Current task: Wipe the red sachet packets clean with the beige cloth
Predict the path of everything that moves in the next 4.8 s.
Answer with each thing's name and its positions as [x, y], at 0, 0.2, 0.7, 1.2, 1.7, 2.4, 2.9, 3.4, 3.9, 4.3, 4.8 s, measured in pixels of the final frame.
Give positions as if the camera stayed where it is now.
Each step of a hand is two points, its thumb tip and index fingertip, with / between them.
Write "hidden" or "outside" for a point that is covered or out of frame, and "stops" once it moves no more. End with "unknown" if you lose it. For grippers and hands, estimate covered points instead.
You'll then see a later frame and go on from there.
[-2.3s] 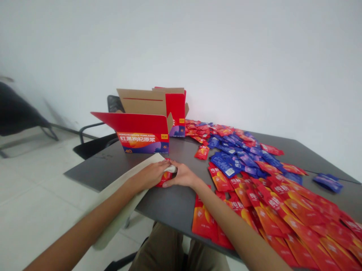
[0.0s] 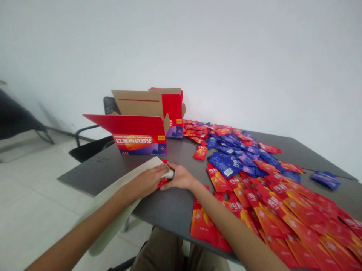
beige cloth: [120, 185] [128, 182] [126, 182] [123, 181] [119, 182] [127, 182] [127, 181] [122, 180] [122, 188] [126, 187] [125, 188]
red sachet packet: [163, 179] [165, 178] [163, 180] [161, 178] [160, 178] [165, 165] [163, 179] [160, 178] [164, 192] stops
left hand: [161, 178]/[172, 170] [161, 180]/[172, 170] [160, 176]/[170, 167] [159, 172]/[169, 164] [158, 171]/[169, 164] [159, 181]/[172, 172] [159, 178]/[171, 169] [155, 171]/[165, 162] [162, 184]/[175, 175] [158, 187]/[169, 176] [156, 190]/[167, 177]
right hand: [161, 191]/[161, 164] [161, 190]/[162, 165] [161, 189]/[162, 164] [161, 189]/[162, 163] [161, 189]/[161, 163] [162, 190]/[162, 164] [161, 190]/[162, 163] [162, 189]/[163, 163] [161, 195]/[159, 168] [162, 196]/[159, 171] [163, 201]/[160, 169]

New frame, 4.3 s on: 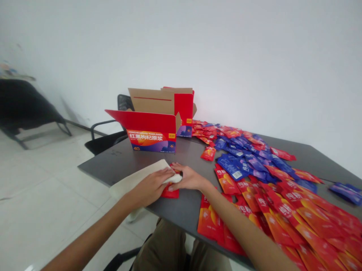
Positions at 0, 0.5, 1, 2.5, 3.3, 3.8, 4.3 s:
right hand: [170, 192]/[167, 168] [170, 197]/[168, 166] stops

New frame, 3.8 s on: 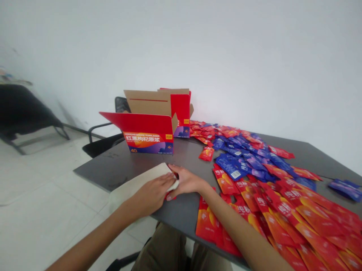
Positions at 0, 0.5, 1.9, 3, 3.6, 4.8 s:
left hand: [164, 188]/[177, 177] [165, 188]/[177, 178] [161, 177]/[172, 170] [163, 180]/[174, 172] [165, 186]/[177, 176] [164, 190]/[178, 179]

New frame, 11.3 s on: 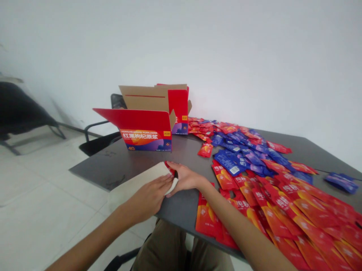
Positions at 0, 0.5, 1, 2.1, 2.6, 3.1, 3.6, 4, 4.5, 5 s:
beige cloth: [136, 184] [131, 178] [128, 179] [128, 178] [131, 180] [135, 184] [131, 178] [126, 179] [113, 179] [111, 181]
red sachet packet: [171, 171] [166, 182] [164, 181] [165, 180] [166, 184] [169, 171] [166, 180] [164, 179] [160, 176] [172, 175]
left hand: [160, 188]/[174, 177] [158, 180]/[170, 170] [156, 176]/[168, 167] [156, 178]/[168, 169] [158, 182]/[170, 171] [160, 188]/[175, 177] [158, 180]/[170, 170] [153, 179]/[164, 168] [137, 172]/[142, 164] [136, 175]/[144, 166]
right hand: [168, 198]/[163, 163] [168, 196]/[164, 162] [167, 195]/[162, 162] [167, 195]/[163, 162] [167, 195]/[164, 162] [168, 196]/[164, 162] [167, 195]/[164, 161] [168, 196]/[165, 162] [151, 184]/[165, 160] [168, 172]/[166, 167]

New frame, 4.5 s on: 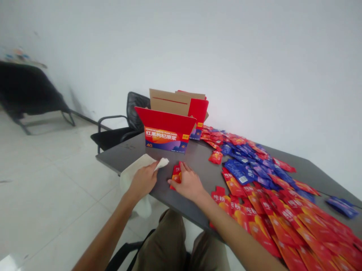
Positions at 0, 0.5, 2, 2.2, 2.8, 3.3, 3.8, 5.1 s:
beige cloth: [135, 172] [133, 173] [162, 182] [159, 181] [156, 180] [160, 182] stops
red sachet packet: [176, 175] [186, 176] [186, 181] [184, 190] [183, 189] [185, 181] [185, 182] [183, 188]
left hand: [156, 169]/[160, 162] [155, 171]/[161, 164] [182, 199]/[190, 186] [180, 188]/[189, 176] [177, 190]/[187, 178] [179, 195]/[190, 183] [179, 192]/[191, 183] [175, 193]/[188, 181]
right hand: [169, 181]/[180, 162] [183, 173]/[180, 168] [186, 204]/[179, 167] [185, 201]/[180, 167] [186, 203]/[181, 166] stops

